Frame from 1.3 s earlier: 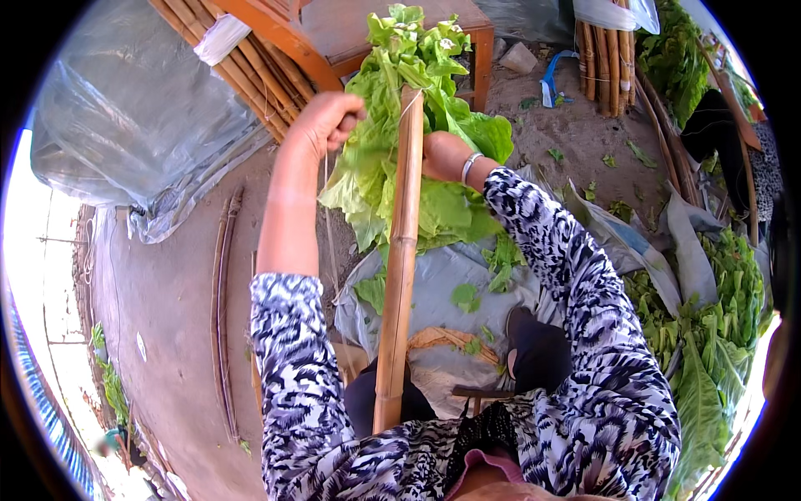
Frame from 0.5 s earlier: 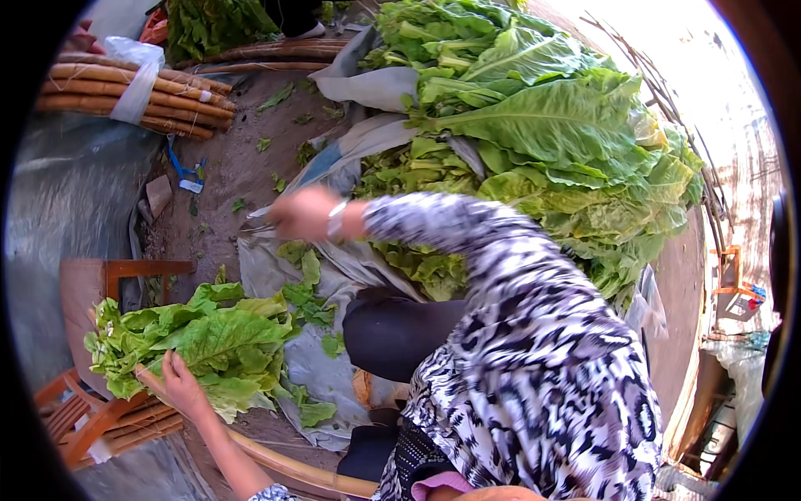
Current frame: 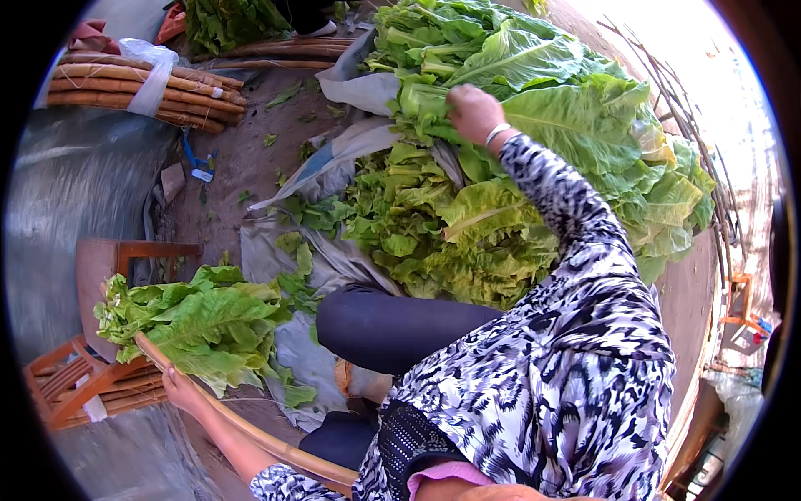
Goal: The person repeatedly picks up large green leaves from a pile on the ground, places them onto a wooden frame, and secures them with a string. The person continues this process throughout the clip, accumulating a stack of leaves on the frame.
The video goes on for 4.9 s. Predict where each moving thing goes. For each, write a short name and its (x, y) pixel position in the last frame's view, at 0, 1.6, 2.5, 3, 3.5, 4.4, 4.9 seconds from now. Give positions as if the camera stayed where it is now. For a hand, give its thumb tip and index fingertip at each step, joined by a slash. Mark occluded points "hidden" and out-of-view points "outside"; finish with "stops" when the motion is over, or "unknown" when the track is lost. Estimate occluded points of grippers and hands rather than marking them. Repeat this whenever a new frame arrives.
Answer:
bamboo pole: (233, 420) (236, 425) (236, 425) (247, 426) (256, 431) (271, 409) (271, 409)
thin white string: hidden hidden (161, 385) (175, 382) (174, 384) (182, 407) (192, 361)
bunch of green leaves: (557, 119) (137, 321) (205, 328) (205, 328) (205, 328) hidden hidden
bunch of green leaves: hidden hidden (530, 144) (546, 117) (549, 75) (274, 351) (259, 323)
left hand: (170, 369)/(170, 366) (146, 397)/(149, 392) (173, 415)/(179, 407) (186, 397)/(188, 386) (190, 400)/(192, 391) (213, 408)/(214, 402) (219, 389)/(226, 387)
right hand: (454, 111)/(454, 100) (168, 340)/(158, 336) (329, 150)/(324, 140) (449, 53)/(456, 56) (459, 90)/(447, 86) (267, 382)/(238, 361) (213, 351)/(198, 344)

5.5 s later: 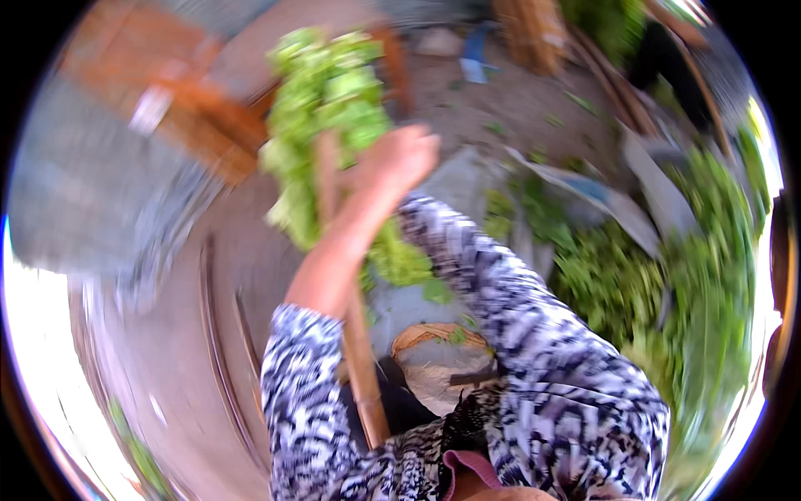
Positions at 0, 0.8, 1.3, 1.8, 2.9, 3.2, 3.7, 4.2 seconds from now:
bamboo pole: (348, 294) (323, 298) (326, 314) (345, 357) (342, 291) (342, 291) (346, 335) (354, 343)
thin white string: (353, 138) (309, 180) (304, 181) hidden hidden (250, 196) (314, 216) (331, 207)
bunch of green leaves: (394, 244) (363, 191) (363, 191) (363, 191) hidden hidden hidden hidden
bunch of green leaves: hidden (706, 326) (709, 324) (687, 265) (348, 201) (403, 204) stops
bunch of green leaves: hidden hidden hidden hidden hidden (693, 312) (701, 339) (717, 334)
left hand: (426, 139)/(418, 148) (308, 230)/(314, 218) (305, 227)/(308, 214) (322, 266)/(322, 252) (293, 164)/(301, 168) (252, 214)/(261, 217) (312, 266)/(326, 260) (331, 258)/(339, 253)
right hand: (347, 177)/(349, 166) (689, 242)/(692, 239) (683, 244)/(688, 237) (662, 219)/(659, 194) (331, 142)/(296, 163) (418, 180)/(415, 167) (661, 254)/(663, 250) (683, 254)/(682, 246)

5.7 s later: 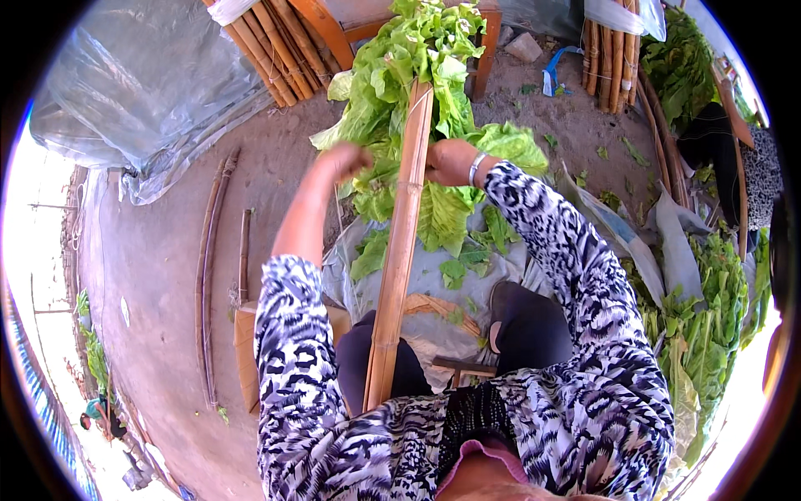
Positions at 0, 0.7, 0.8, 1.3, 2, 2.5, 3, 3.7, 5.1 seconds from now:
bamboo pole: (400, 248) (400, 248) (400, 248) (363, 211) (312, 203) (329, 228) (384, 240) (384, 240) (312, 222)
thin white string: (403, 120) hidden hidden hidden hidden hidden (430, 140) (450, 81) (411, 114)
bunch of green leaves: (469, 157) (429, 136) (451, 146) (451, 146) (451, 146) (451, 146) hidden hidden hidden
bunch of green and yellowish leaves: hidden (718, 359) (718, 359) (700, 427) (692, 431) (692, 419) (681, 195) (488, 165) (479, 167)
left hand: (375, 161)/(373, 167) (455, 131)/(452, 125) (455, 116)/(445, 112) (409, 148)/(406, 139) (403, 133)/(393, 126) (420, 158)/(415, 147) (530, 159)/(516, 158) (406, 92)/(411, 100) (387, 156)/(396, 154)
right hand: (422, 171)/(424, 160) (438, 121)/(442, 111) (472, 134)/(474, 121) (670, 344)/(672, 342) (681, 323)/(681, 319) (678, 328)/(684, 326) (524, 85)/(506, 68) (459, 104)/(435, 95) (716, 295)/(719, 290)

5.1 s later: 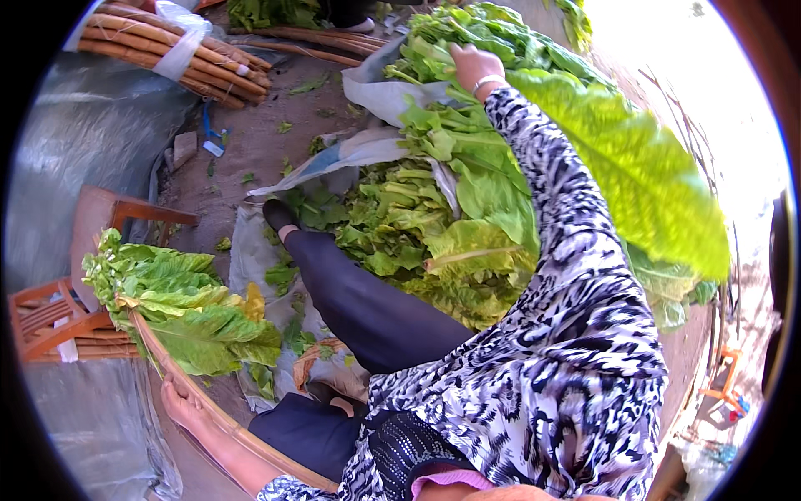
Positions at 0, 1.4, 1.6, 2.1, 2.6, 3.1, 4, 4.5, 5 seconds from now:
bamboo pole: (219, 416) (244, 395) (244, 395) (244, 395) (244, 395) (244, 395) (226, 419) (223, 415) (229, 425)
thin white string: (148, 353) (159, 397) (162, 398) (147, 385) (152, 333) (155, 341) (163, 358) (163, 359) hidden
bunch of green leaves: (601, 150) (295, 356) (302, 364) (263, 300) (207, 311) (183, 312) (210, 304) stops
bunch of green leaves: hidden hidden hidden hidden hidden hidden (567, 131) (558, 185) (347, 319)
left hand: (165, 382)/(169, 372) (206, 400)/(190, 383) (216, 409)/(203, 395) (164, 427)/(155, 430) (138, 375)/(141, 377) (193, 334)/(186, 322) (196, 398)/(187, 386) (198, 396)/(191, 385) (220, 360)/(221, 332)
right hand: (461, 62)/(459, 54) (244, 402)/(221, 379) (258, 402)/(219, 374) (224, 346)/(222, 326) (189, 338)/(184, 330) (195, 325)/(189, 311) (475, 103)/(477, 90) (474, 160)/(473, 154) (309, 290)/(301, 282)

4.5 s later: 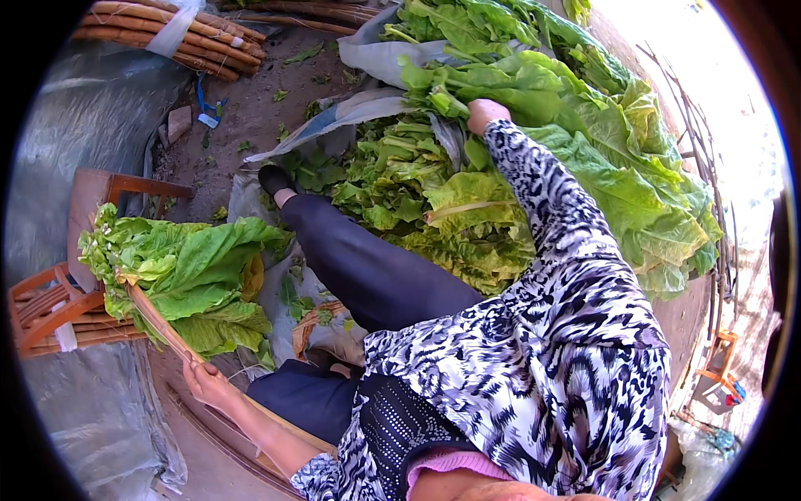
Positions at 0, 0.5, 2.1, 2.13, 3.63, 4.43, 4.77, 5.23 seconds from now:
thin white string: (158, 326) hidden (151, 364) (154, 366) (144, 344) (159, 334) (161, 337) (164, 357)
bunch of green leaves: (557, 144) (336, 271) (211, 369) (203, 359) (207, 263) (207, 263) (207, 263) hidden
bunch of green leaves: hidden hidden hidden hidden (533, 112) (577, 114) (554, 111) (308, 263)
left hand: (193, 362)/(187, 351) (214, 318)/(216, 290) (209, 360)/(194, 347) (213, 362)/(199, 350) (148, 376)/(147, 361) (178, 366)/(182, 351) (183, 370)/(187, 357) (231, 317)/(216, 306)
right hand: (473, 119)/(472, 114) (306, 234)/(298, 230) (192, 325)/(175, 310) (181, 316)/(163, 303) (360, 120)/(357, 110) (453, 77)/(456, 69) (465, 80)/(462, 64) (259, 308)/(228, 300)

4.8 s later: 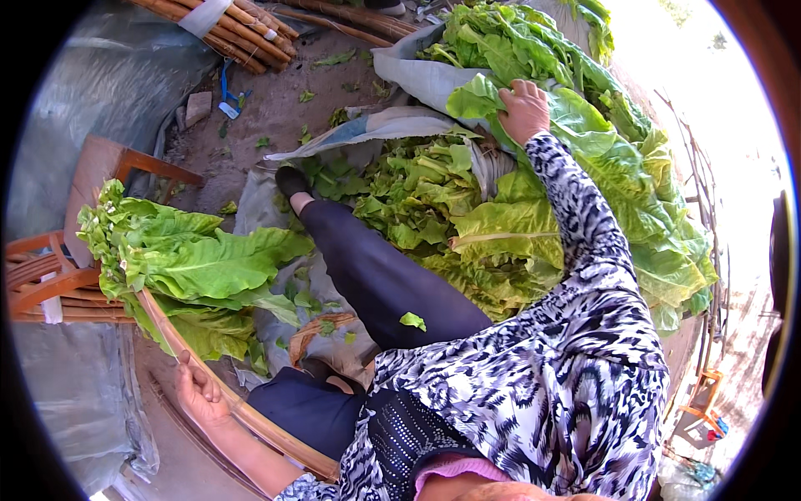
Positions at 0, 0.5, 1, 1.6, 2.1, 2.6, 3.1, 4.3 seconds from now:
bamboo pole: (225, 395) (222, 397) (222, 397) (222, 397) (222, 397) (206, 375) (214, 383) (240, 378)
thin white string: (158, 328) (160, 350) (164, 376) (147, 317) hidden hidden hidden hidden
bunch of green leaves: (582, 150) (344, 272) (277, 284) (240, 297) (200, 313) (230, 298) (230, 298) hidden
bunch of green leaves: hidden hidden hidden hidden (550, 155) (589, 171) (590, 165) (222, 335)
left hand: (179, 367)/(183, 353) (244, 318)/(226, 304) (194, 411)/(204, 406) (171, 307)/(178, 310) (172, 285)/(171, 284) (171, 324)/(170, 314) (173, 325)/(173, 316) (158, 326)/(168, 324)
right hand: (502, 108)/(502, 93) (277, 312)/(243, 300) (283, 284)/(271, 269) (192, 302)/(186, 292) (193, 307)/(182, 298) (490, 110)/(490, 101) (511, 100)/(510, 98) (174, 289)/(180, 257)

